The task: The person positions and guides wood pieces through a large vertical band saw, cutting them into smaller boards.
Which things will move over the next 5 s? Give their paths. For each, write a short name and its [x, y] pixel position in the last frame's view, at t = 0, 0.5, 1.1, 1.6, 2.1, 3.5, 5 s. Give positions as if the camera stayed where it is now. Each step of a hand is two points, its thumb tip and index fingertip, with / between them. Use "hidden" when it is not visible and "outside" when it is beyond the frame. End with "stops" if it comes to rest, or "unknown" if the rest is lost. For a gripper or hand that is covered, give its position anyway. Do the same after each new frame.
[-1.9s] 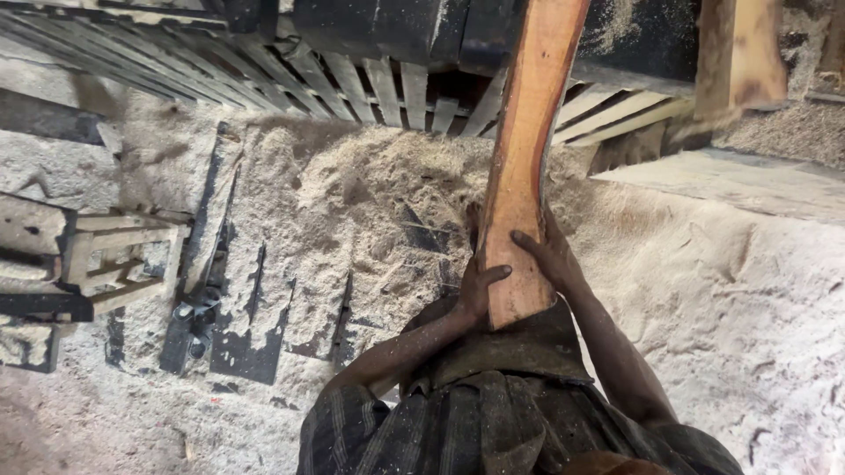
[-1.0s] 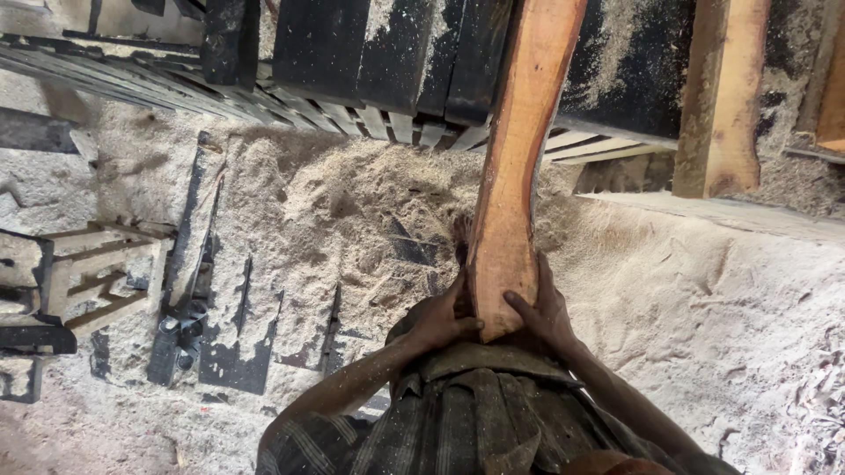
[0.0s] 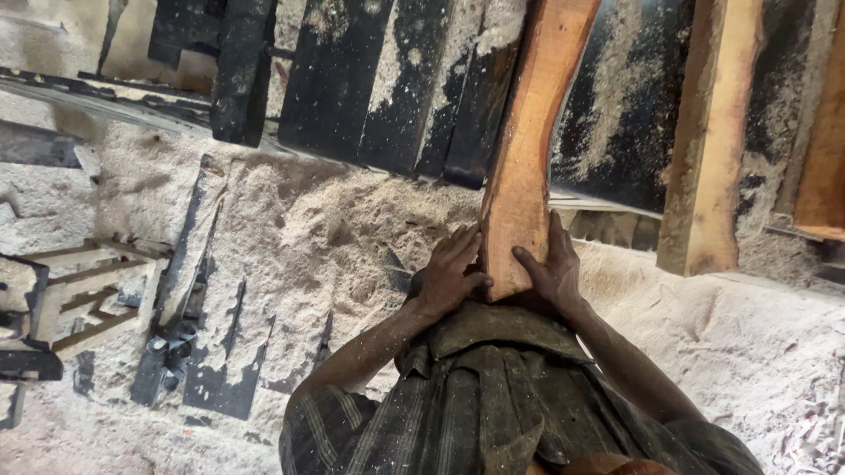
reddish curved wood slab with a flared end: [531, 132] [543, 94] [548, 68] [553, 50] stops
yellowish wood plank with a bark edge: [710, 132] [710, 132] [710, 132] [650, 131] [542, 274] [471, 186] [477, 34]
left hand: [494, 282]/[477, 233] [503, 235]/[490, 188] [517, 121]/[506, 81] [550, 228]/[523, 180] [489, 418]/[483, 389] [438, 347]/[442, 304] [481, 138]/[446, 66]
right hand: [516, 250]/[554, 210] [526, 201]/[560, 161] [557, 81]/[589, 54] [613, 151]/[685, 125] [485, 385]/[546, 340] [424, 296]/[487, 251] [453, 66]/[510, 32]

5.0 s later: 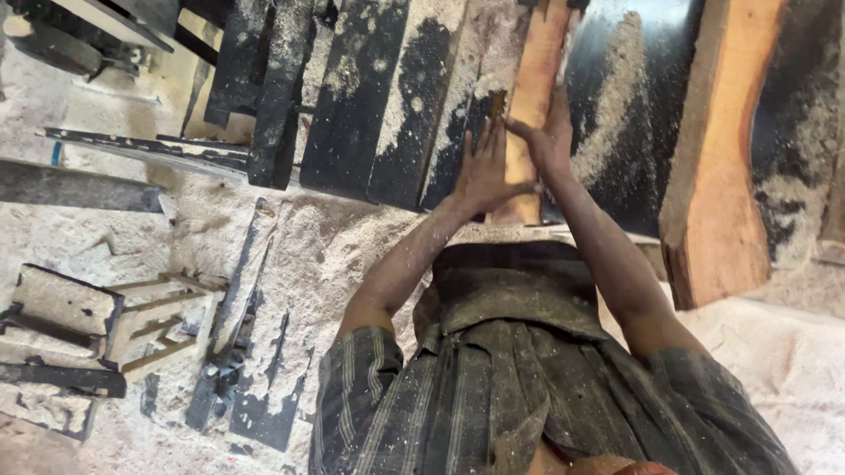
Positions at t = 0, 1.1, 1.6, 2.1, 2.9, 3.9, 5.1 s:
reddish curved wood slab with a flared end: [716, 139] [566, 278] [533, 276] [534, 263] [533, 182] [536, 163] [713, 159]
yellowish wood plank with a bark edge: [532, 92] hidden hidden hidden [693, 119] [693, 119] [683, 151]
left hand: [538, 186]/[500, 118] [516, 415]/[514, 380] [501, 425]/[494, 391] [493, 433]/[490, 391] [494, 330]/[497, 300] [501, 362]/[481, 313] [535, 249]/[513, 202]
right hand: [507, 118]/[564, 81] [521, 359]/[585, 312] [495, 370]/[550, 312] [489, 381]/[552, 319] [492, 266]/[550, 215] [516, 314]/[547, 285] [654, 171]/[705, 141]

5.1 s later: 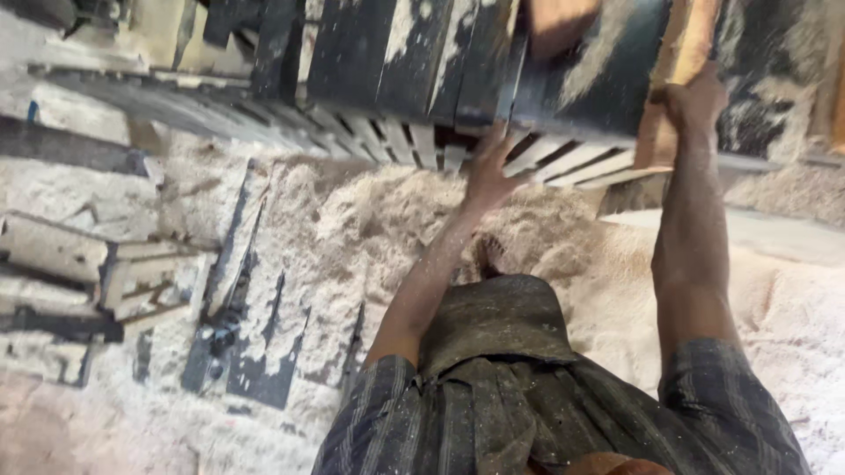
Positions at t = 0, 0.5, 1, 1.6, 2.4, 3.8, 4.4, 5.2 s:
reddish curved wood slab with a flared end: [561, 21] [561, 21] [561, 21] [561, 21] [561, 21] [560, 156] [514, 214] [514, 180]
yellowish wood plank with a bark edge: [684, 66] [567, 251] [509, 244] [502, 198] [515, 46] hidden hidden [735, 84]
left hand: [533, 174]/[513, 126] [523, 391]/[527, 357] [492, 393]/[495, 356] [470, 376]/[477, 341] [519, 232]/[482, 153] [528, 296]/[527, 272] [486, 368]/[494, 340] [475, 348]/[480, 296]
right hand: [653, 97]/[705, 63] [506, 355]/[570, 310] [473, 356]/[524, 300] [457, 339]/[514, 285] [495, 162]/[533, 133] [510, 239]/[563, 212] [473, 310]/[528, 245] [469, 283]/[523, 226]

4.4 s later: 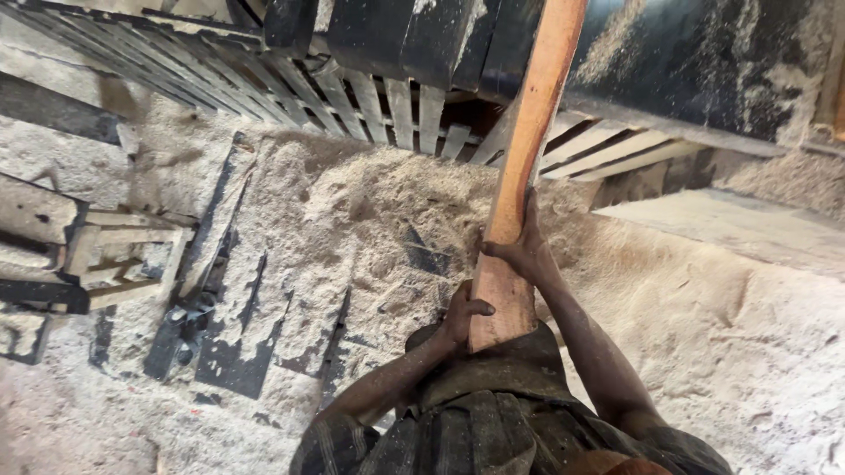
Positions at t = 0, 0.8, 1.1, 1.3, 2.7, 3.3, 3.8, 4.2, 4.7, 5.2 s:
reddish curved wood slab with a flared end: [526, 152] [528, 122] [523, 83] [526, 65] [710, 163] stops
yellowish wood plank with a bark edge: hidden [747, 15] [747, 15] [747, 15] [607, 62] [511, 238] [491, 239] [531, 181] [559, 135] [554, 82]
left hand: [488, 311]/[494, 287] [478, 291]/[482, 244] [488, 230]/[473, 189] [501, 213]/[476, 155] [502, 168]/[481, 134] [468, 384]/[466, 338] [449, 395]/[445, 342] [439, 393]/[441, 337] [455, 321]/[449, 259] [489, 239]/[483, 183]
right hand: [482, 246]/[538, 184] [477, 222]/[533, 165] [489, 211]/[530, 154] [495, 186]/[532, 129] [514, 167]/[559, 142] [451, 314]/[506, 262] [427, 304]/[490, 251] [417, 288]/[468, 249] [413, 267]/[462, 230] [475, 178]/[500, 151]

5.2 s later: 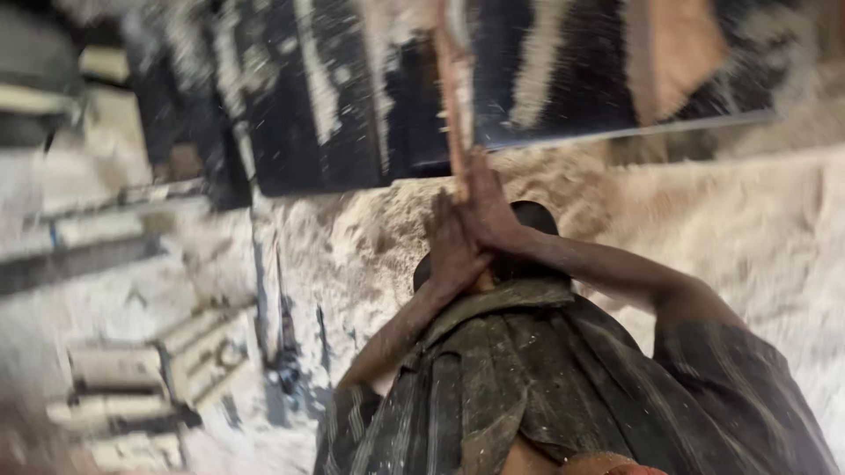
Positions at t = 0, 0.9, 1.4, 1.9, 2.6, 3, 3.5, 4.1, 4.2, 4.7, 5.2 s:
reddish curved wood slab with a flared end: [671, 53] [671, 53] outside outside [502, 125] [481, 116] [477, 40] outside outside outside outside
yellowish wood plank with a bark edge: [456, 92] outside outside outside hidden hidden hidden hidden hidden hidden hidden
left hand: [497, 244]/[464, 199] [468, 102]/[427, 50] [410, 129]/[360, 95] [398, 152]/[410, 168] [500, 277]/[490, 252] [529, 253]/[510, 232] [523, 222]/[505, 199] [473, 125]/[463, 109] [468, 113]/[463, 96] [464, 83]/[429, 65] [469, 115]/[458, 102]
right hand: [451, 201]/[463, 162] [432, 39]/outside [527, 36]/outside [398, 147]/[434, 125] [477, 212]/[508, 149] [486, 192]/[499, 120] [481, 149]/[502, 78] [424, 40]/outside [419, 27]/outside [433, 12]/outside [471, 76]/[488, 46]

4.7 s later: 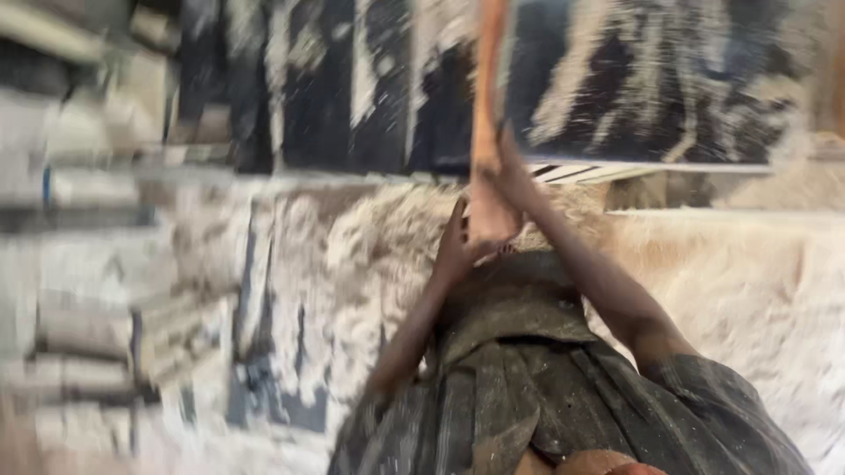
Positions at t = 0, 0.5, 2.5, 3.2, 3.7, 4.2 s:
reddish curved wood slab with a flared end: [488, 112] [523, 103] [628, 67] [628, 67] hidden hidden
left hand: [491, 246]/[460, 206] [489, 292]/[480, 270] [592, 177]/[555, 149] [590, 180]/[555, 150] [585, 173]/[574, 155] [590, 190]/[563, 164]
right hand: [475, 164]/[505, 124] [500, 249]/[524, 222] unknown

